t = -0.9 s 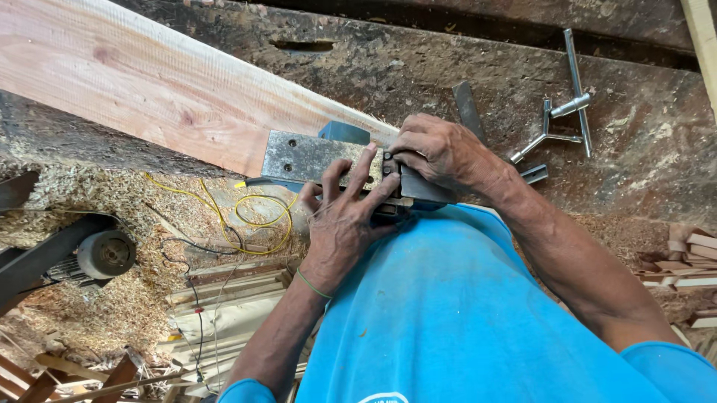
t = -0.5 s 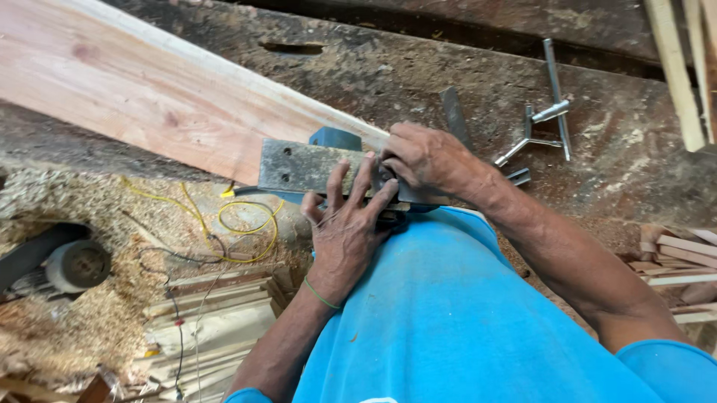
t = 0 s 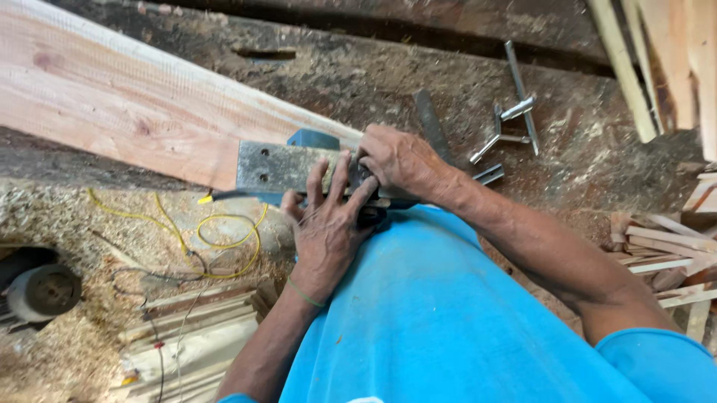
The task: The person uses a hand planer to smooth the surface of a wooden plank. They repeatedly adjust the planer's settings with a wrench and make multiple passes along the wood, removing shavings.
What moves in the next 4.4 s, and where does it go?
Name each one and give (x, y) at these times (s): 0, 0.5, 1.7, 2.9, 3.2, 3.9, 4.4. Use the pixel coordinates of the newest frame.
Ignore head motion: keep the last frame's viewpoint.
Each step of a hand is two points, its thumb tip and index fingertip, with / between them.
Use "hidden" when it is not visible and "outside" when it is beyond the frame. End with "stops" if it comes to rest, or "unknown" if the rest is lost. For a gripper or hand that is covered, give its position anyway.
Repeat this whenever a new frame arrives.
blue electric hand planer: (327, 175) (334, 176) (335, 162) (351, 183) (331, 182) stops
flat steel ruler: (432, 128) (432, 128) (432, 128) (464, 156) (470, 168) (395, 178) (378, 110)
left hand: (378, 227)/(373, 182) (385, 222)/(358, 196) (388, 213)/(372, 196) (357, 183)/(327, 177) (351, 186)/(320, 184) (359, 183)/(323, 182) (362, 181)/(325, 184)
right hand: (364, 163)/(368, 155) (378, 183)/(373, 175) (384, 183)/(368, 164) (457, 189)/(469, 170) (467, 198)/(475, 186) (424, 200)/(429, 190) (422, 128)/(418, 107)

